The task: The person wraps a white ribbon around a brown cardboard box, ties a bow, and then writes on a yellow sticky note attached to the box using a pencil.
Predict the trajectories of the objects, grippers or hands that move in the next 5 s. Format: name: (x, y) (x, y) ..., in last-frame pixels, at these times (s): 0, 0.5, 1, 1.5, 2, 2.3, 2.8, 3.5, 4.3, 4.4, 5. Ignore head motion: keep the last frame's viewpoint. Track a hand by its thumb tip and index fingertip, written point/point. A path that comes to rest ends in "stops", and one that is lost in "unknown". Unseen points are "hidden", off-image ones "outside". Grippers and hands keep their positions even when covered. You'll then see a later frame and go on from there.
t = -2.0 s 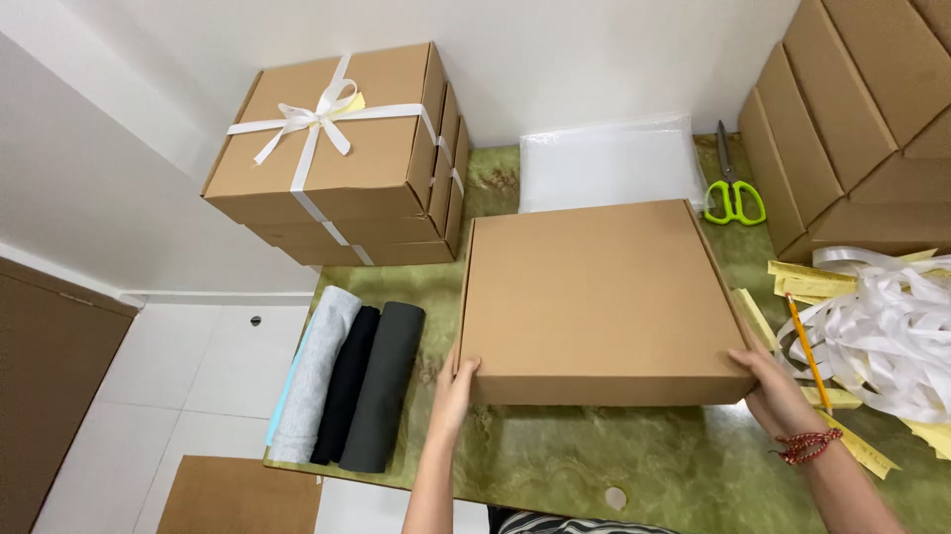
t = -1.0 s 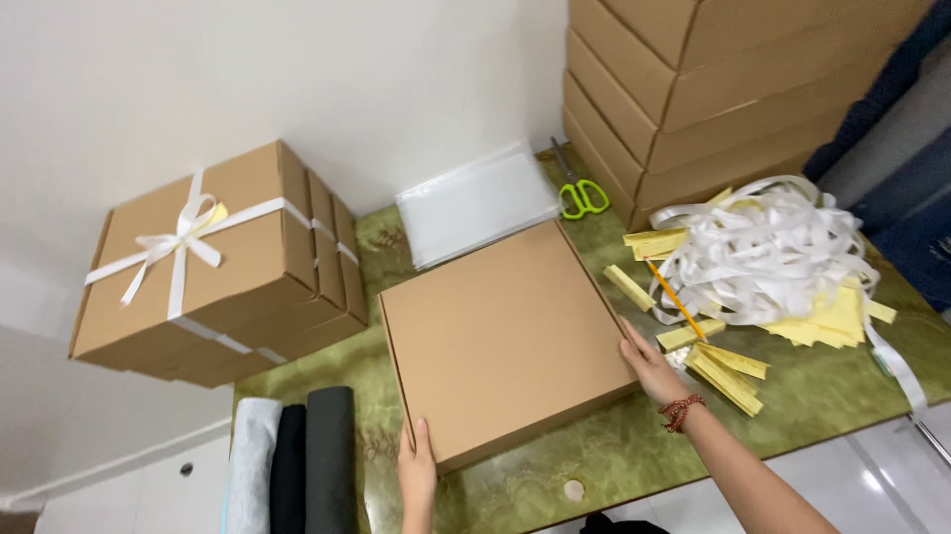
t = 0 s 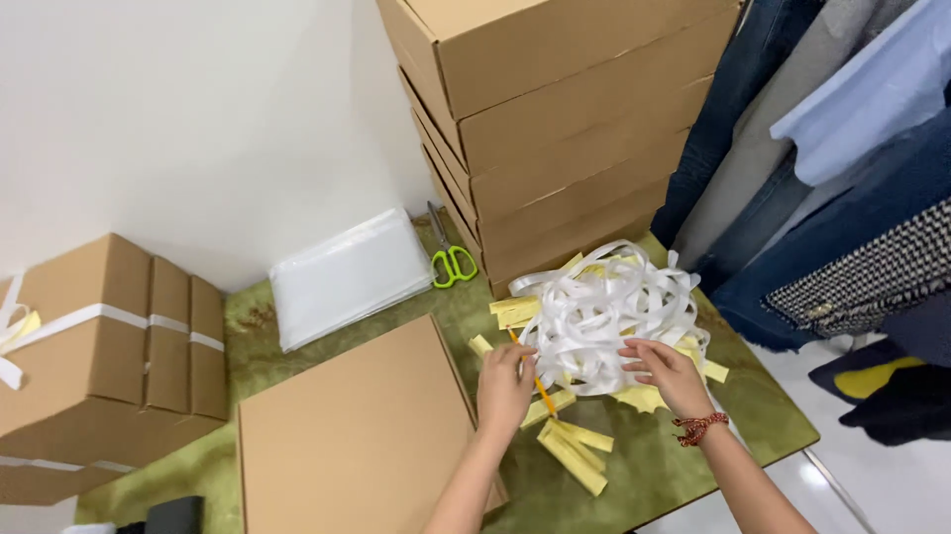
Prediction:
long white ribbon: hidden (613, 248) (467, 307) (457, 466) (584, 406) (569, 215) (468, 279) (480, 322) (276, 366) (139, 455) outside
left hand: (529, 362)/(536, 356) (602, 280)/(610, 282) (409, 314)/(455, 328) outside (503, 441)/(505, 441) (576, 293)/(517, 249) (381, 196)/(441, 197) (454, 287)/(454, 267) (184, 284)/(247, 265) outside/(59, 359) outside/(197, 516)
right hand: (640, 347)/(624, 344) (666, 299)/(651, 302) (578, 313)/(555, 340) (530, 294)/(505, 298) (572, 226)/(596, 246) (572, 211)/(534, 220) (557, 308)/(533, 258) (491, 219)/(433, 198) (527, 353)/(496, 318) (520, 397)/(506, 369) (512, 261)/(499, 252)

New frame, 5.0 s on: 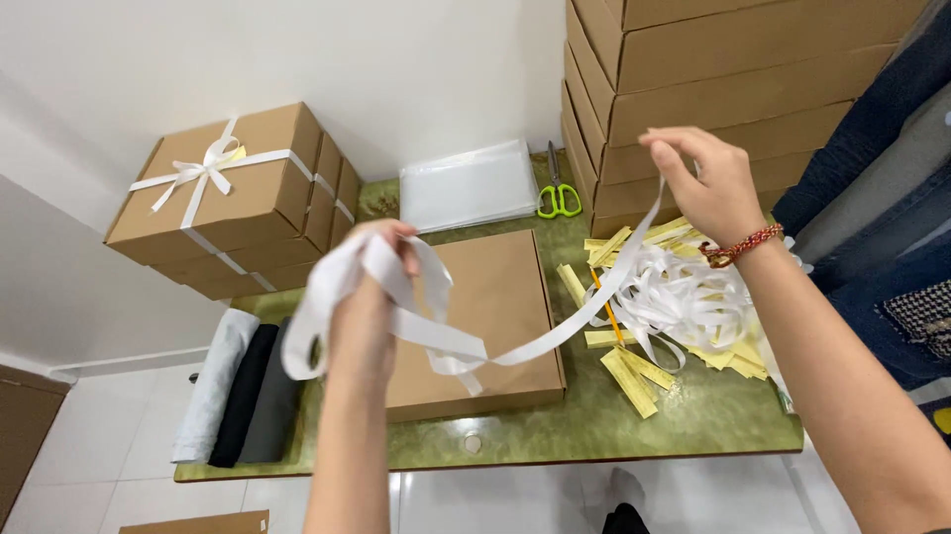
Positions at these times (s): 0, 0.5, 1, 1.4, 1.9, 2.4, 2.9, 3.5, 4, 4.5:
long white ribbon: (416, 311) (437, 351) outside outside (258, 493) (216, 512) (256, 501) (275, 470) (288, 508) (274, 526)
left hand: (394, 233)/(410, 234) (399, 334)/(401, 304) outside/(153, 530) outside (202, 474)/(219, 472) (70, 503)/(90, 499) (232, 499)/(276, 454) outside/(234, 533) (244, 500)/(254, 504) (233, 505)/(244, 508)
right hand: (656, 146)/(643, 143) (263, 517)/(228, 485) outside/(200, 532) (379, 520)/(383, 470) outside outside/(322, 530) (237, 523)/(230, 525) (308, 424)/(323, 451) (277, 476)/(288, 467) (272, 472)/(287, 501)

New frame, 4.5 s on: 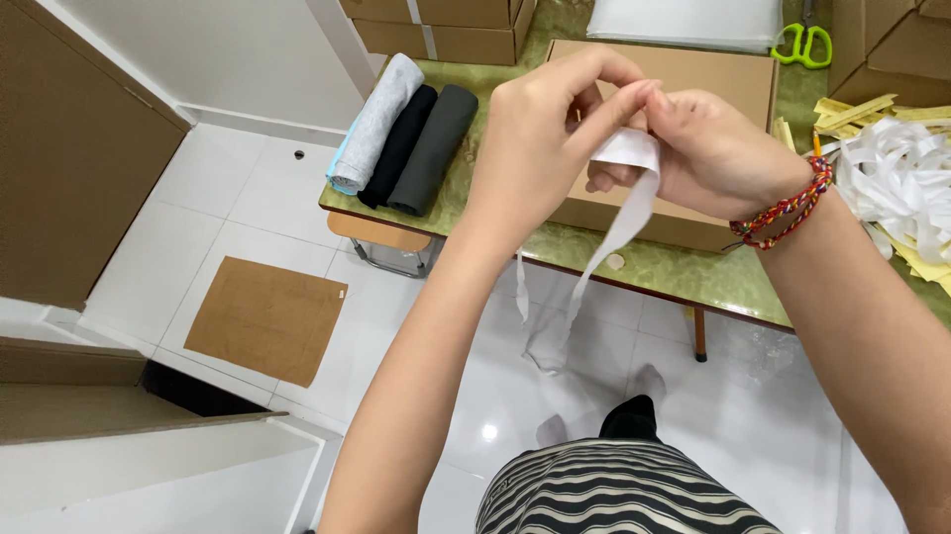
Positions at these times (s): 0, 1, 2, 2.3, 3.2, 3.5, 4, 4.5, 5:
long white ribbon: (632, 153) (665, 158) (647, 156) (685, 134) (602, 135) (617, 154) (647, 166) (642, 155) (632, 137)
left hand: (644, 91)/(637, 107) (609, 133)/(590, 156) (506, 158)/(495, 175) (506, 145)/(493, 158) (560, 114)/(562, 116) (521, 139)/(507, 160) (539, 159)/(519, 171) (525, 141)/(517, 149) (515, 113)/(512, 122)
right hand: (650, 94)/(615, 152) (770, 139)/(723, 162) (803, 148)/(820, 172) (889, 120)/(907, 129) (651, 143)/(656, 172) (718, 157)/(724, 183) (760, 168)/(764, 192) (764, 162)/(775, 183) (767, 156)/(759, 171)

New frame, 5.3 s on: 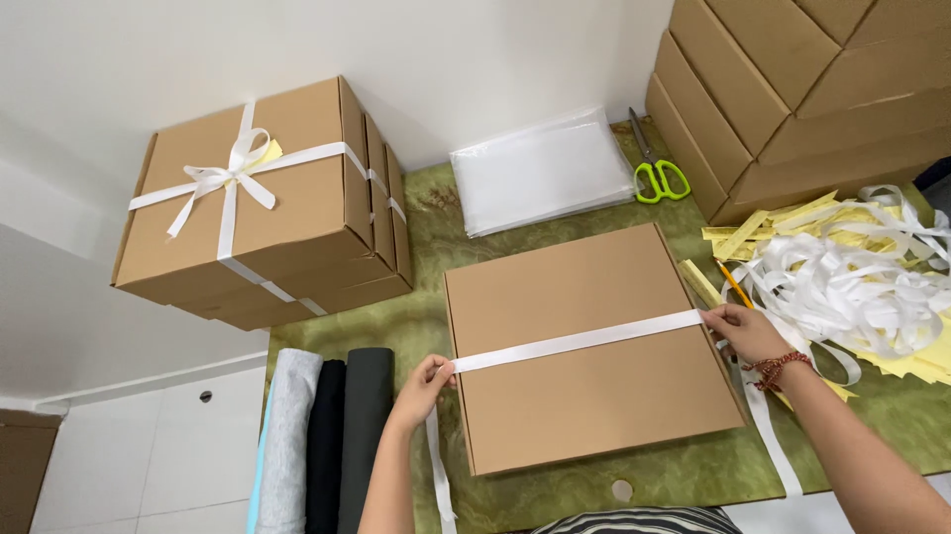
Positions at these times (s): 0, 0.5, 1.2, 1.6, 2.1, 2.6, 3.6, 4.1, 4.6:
brown cardboard box: (588, 344) (590, 345) (600, 368) (594, 298) (581, 262) (584, 276) (592, 266) stops
long white ribbon: (580, 341) (578, 342) (582, 330) (447, 434) (451, 413) (460, 435) (600, 348) (571, 367) (579, 354)
left hand: (450, 362)/(452, 375) (450, 370)/(459, 377) (436, 367)/(443, 374) (428, 348)/(421, 341) (412, 317)/(414, 322) (415, 341)/(421, 338) (502, 387)/(516, 376) (557, 364)/(560, 380) (579, 353)/(577, 355)
right hand: (700, 312)/(701, 327) (703, 327)/(696, 331) (728, 335)/(715, 327) (721, 290)/(714, 284) (720, 268)/(714, 266) (718, 270)/(719, 267) (592, 353)/(585, 356) (572, 351)/(584, 360) (561, 341)/(571, 344)

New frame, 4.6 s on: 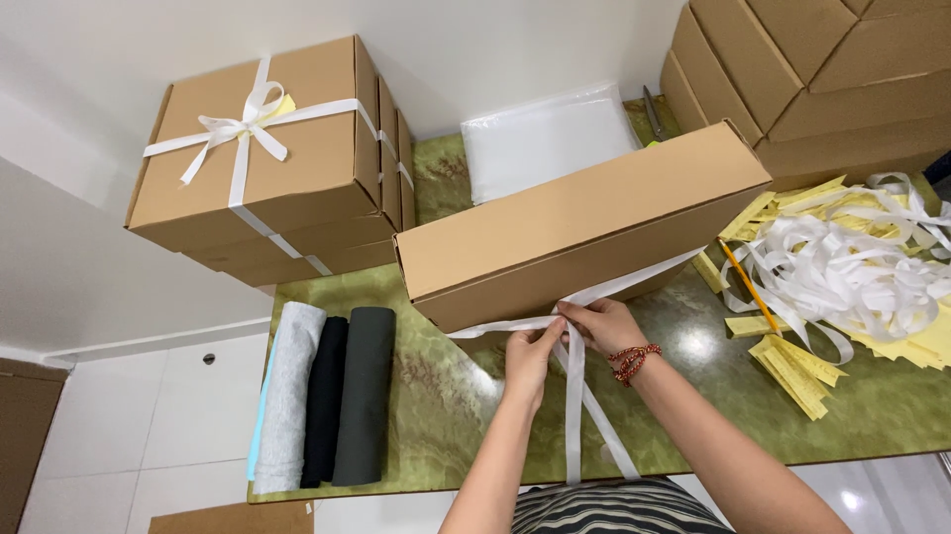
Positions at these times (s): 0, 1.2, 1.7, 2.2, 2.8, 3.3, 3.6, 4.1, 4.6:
long white ribbon: (568, 319) (534, 321) (520, 341) (541, 302) (544, 298) (558, 281) (562, 264) (553, 275) (554, 277)
left hand: (567, 316)/(566, 319) (532, 317)/(538, 306) (521, 297)/(518, 296) (509, 300)/(515, 305) (515, 329)/(526, 325) (546, 213)/(596, 195) outside (559, 215)/(506, 212) (562, 83)/outside
right hand: (551, 304)/(561, 310) (551, 325)/(546, 325) (543, 354)/(536, 361) (576, 304)/(569, 302) (564, 295)/(575, 300) (566, 299)/(574, 306) (565, 297)/(576, 311) (568, 291)/(574, 296) (574, 290)/(577, 294)

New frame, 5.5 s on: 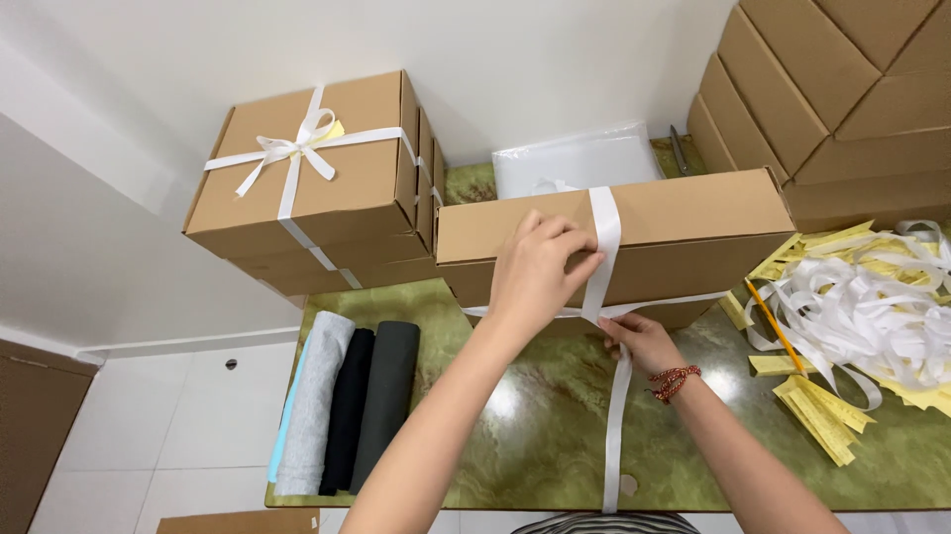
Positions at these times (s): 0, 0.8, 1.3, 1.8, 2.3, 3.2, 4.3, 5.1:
brown cardboard box: (612, 249) (613, 248) (612, 251) (624, 258) (618, 253) (586, 229) (573, 352) (587, 309)
long white ribbon: (593, 304) (596, 304) (591, 307) (595, 312) (593, 312) (529, 316) (562, 280) (585, 300)
left hand: (594, 254)/(594, 252) (595, 223)/(582, 219) (590, 221)/(604, 185) (631, 287)/(608, 195) (615, 267)/(608, 189) (473, 242)/(485, 123) (538, 403)/(560, 346) (591, 398)/(610, 378)
right hand: (599, 321)/(602, 328) (595, 323)/(590, 324) (584, 335)/(587, 336) (584, 332)/(580, 337) (583, 358)/(582, 356) (585, 312)/(611, 308) (589, 99)/(570, 96) (623, 332)/(609, 323)

